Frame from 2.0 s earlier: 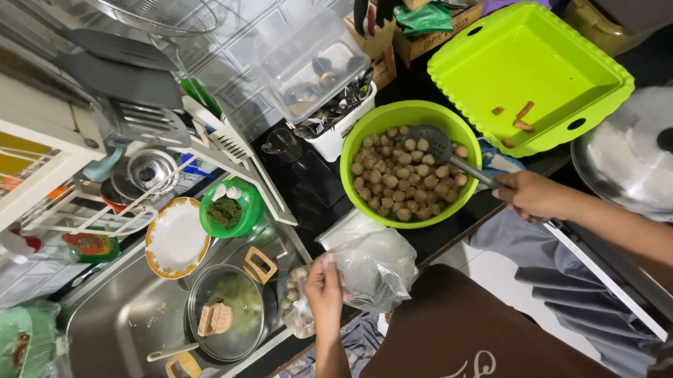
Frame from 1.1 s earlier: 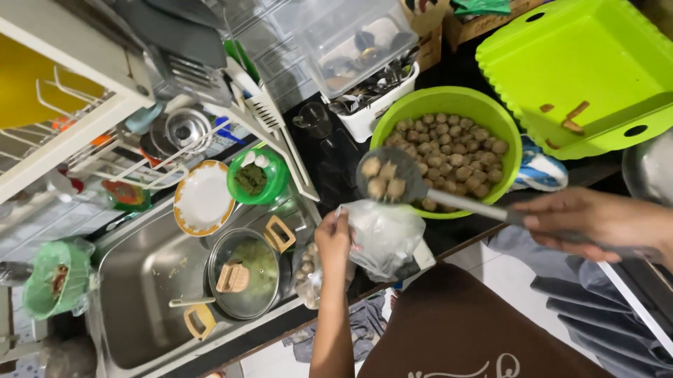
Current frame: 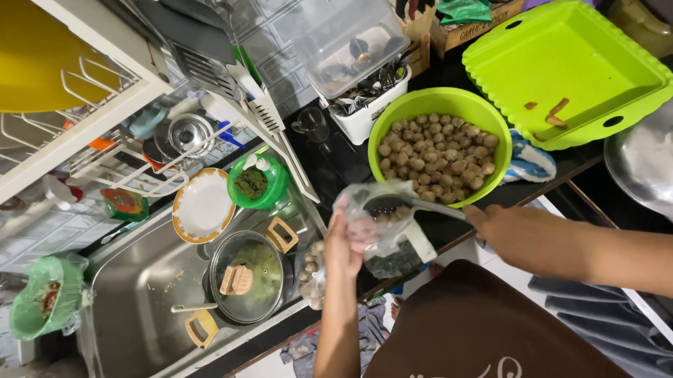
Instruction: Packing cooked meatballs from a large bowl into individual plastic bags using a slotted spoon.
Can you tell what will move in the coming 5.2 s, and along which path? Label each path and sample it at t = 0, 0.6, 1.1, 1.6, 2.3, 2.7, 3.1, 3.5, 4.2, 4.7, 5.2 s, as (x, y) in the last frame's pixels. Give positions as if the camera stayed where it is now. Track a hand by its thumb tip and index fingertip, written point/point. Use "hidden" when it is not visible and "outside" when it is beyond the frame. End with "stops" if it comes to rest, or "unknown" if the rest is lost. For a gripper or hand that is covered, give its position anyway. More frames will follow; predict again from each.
gray slotted spoon: (426, 206) (473, 129) (468, 122) (467, 129) (485, 138) (485, 161) (493, 158) (495, 153) (466, 177) (439, 232) (422, 231)
clear plastic bag: (373, 217) (357, 234) (357, 234) (360, 234) (362, 233) (361, 231) (362, 231) (365, 232) (366, 230) (372, 233) (367, 240)
left hand: (340, 209)/(352, 195) (322, 226)/(336, 217) (324, 225)/(334, 216) (325, 224)/(333, 217) (330, 224)/(343, 212) (329, 221)/(338, 211) (330, 223)/(342, 211) (343, 224)/(346, 218) (344, 223)/(342, 210) (349, 225)/(353, 211) (346, 234)/(345, 215)
right hand: (518, 241)/(471, 221) (531, 172)/(521, 153) (521, 170)/(502, 142) (513, 168)/(505, 148) (523, 170)/(516, 160) (512, 189)/(509, 186) (521, 177)/(522, 186) (527, 174)/(518, 172) (526, 200)/(504, 194) (483, 241)/(498, 256) (461, 238)/(482, 250)

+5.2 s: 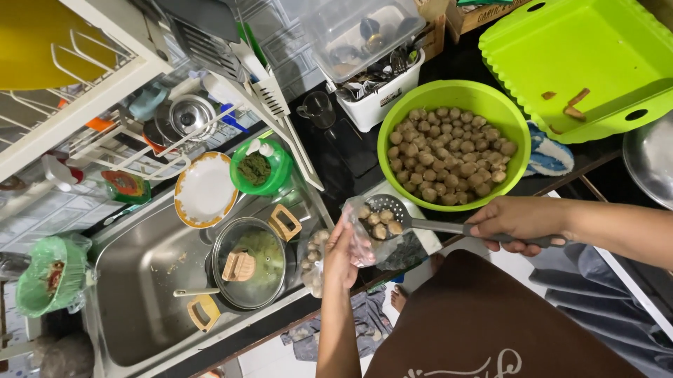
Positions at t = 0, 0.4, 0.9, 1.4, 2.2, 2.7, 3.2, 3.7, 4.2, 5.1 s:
gray slotted spoon: (429, 225) (427, 224) (402, 194) (425, 215) (487, 117) (501, 123) (497, 137) (501, 151) (466, 169) (468, 136)
clear plastic bag: (371, 231) (373, 229) (364, 216) (371, 226) (372, 225) (372, 223) (370, 223) (372, 222) (373, 220) (364, 221)
left hand: (350, 225)/(349, 205) (353, 222)/(352, 204) (329, 213)/(330, 202) (340, 227)/(351, 221) (335, 218)/(347, 207) (332, 218)/(345, 207) (332, 215)/(345, 206) (333, 216)/(345, 206) (338, 214)/(345, 199) (328, 219)/(331, 209)
right hand: (469, 233)/(490, 247) (467, 237)/(471, 249) (458, 242)/(455, 226) (513, 250)/(467, 218) (542, 173)/(520, 140) (537, 167)/(529, 143) (535, 173)/(526, 155) (533, 177)/(528, 174) (530, 201)/(503, 188) (508, 194)/(497, 164)

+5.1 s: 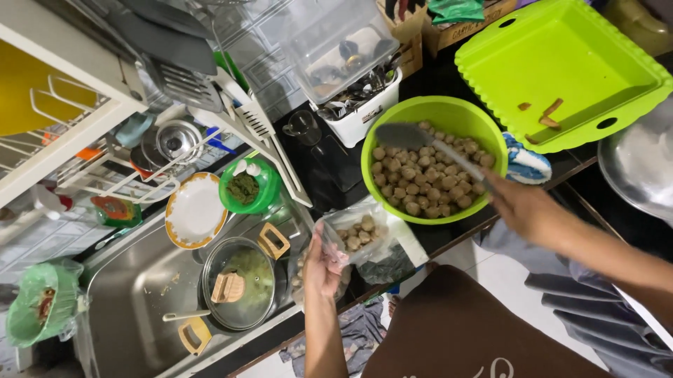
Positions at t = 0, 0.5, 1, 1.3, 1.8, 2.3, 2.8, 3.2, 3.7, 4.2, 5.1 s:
gray slotted spoon: (446, 150) (454, 138) (474, 168) (473, 168) (472, 173) (434, 189) (392, 221) (451, 136) (453, 149) (472, 166) (473, 177)
right hand: (487, 205)/(476, 177) (498, 192)/(487, 163) (503, 202)/(502, 181) (501, 198)/(493, 201) (507, 190)/(519, 203) (493, 213)/(471, 213) (450, 257)/(429, 231) (486, 186)/(482, 163) (486, 185)/(483, 169) (502, 199)/(494, 189) (510, 210)/(500, 192)

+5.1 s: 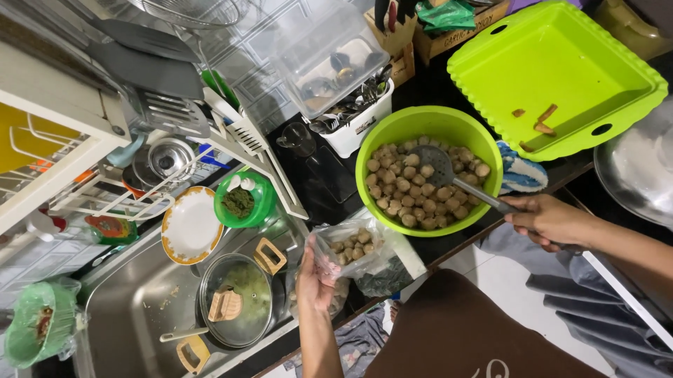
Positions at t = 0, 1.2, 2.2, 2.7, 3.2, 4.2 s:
gray slotted spoon: (468, 188) (387, 236) (431, 172) (468, 156) (459, 158) (457, 183)
right hand: (506, 221)/(495, 203) (444, 270)/(423, 243) (516, 195)/(468, 180) (553, 196)/(510, 169) (492, 193)/(488, 174) (487, 202)/(499, 211)

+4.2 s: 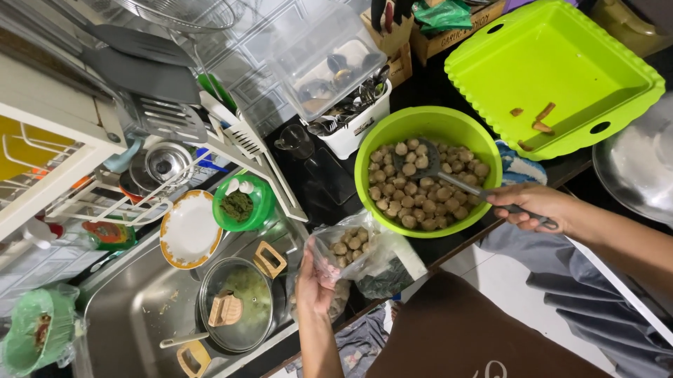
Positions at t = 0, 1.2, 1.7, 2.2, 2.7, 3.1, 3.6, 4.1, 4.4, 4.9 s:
gray slotted spoon: (457, 183) (392, 227) (461, 145) (460, 151) (466, 160) (462, 167) (468, 169) (433, 203) (393, 239) (446, 160)
right hand: (488, 201)/(500, 209) (446, 261)/(432, 237) (500, 194)/(494, 164) (501, 194)/(488, 169) (493, 188)/(489, 170) (489, 191)/(480, 185) (504, 187)/(516, 190) (489, 231)/(464, 220) (442, 274)/(429, 249) (488, 212)/(478, 184)

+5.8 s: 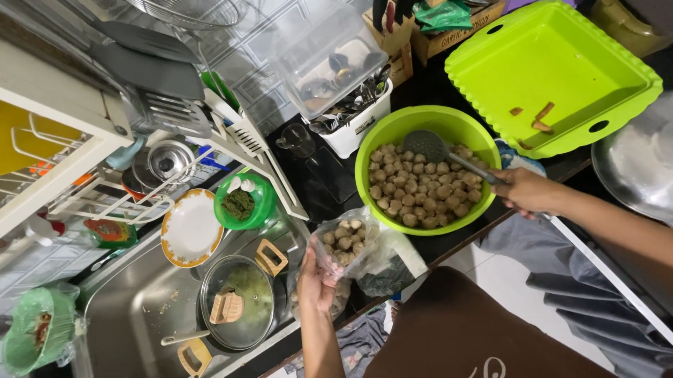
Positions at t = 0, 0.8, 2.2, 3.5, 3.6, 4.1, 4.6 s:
gray slotted spoon: (463, 162) (466, 174) (388, 231) (449, 158) (449, 163) (458, 175) (456, 180)
right hand: (493, 192)/(489, 172) (498, 203)/(490, 185) (438, 260)/(421, 239) (484, 188)/(475, 164) (482, 189)/(476, 168) (490, 201)/(480, 198) (486, 209)/(478, 198)

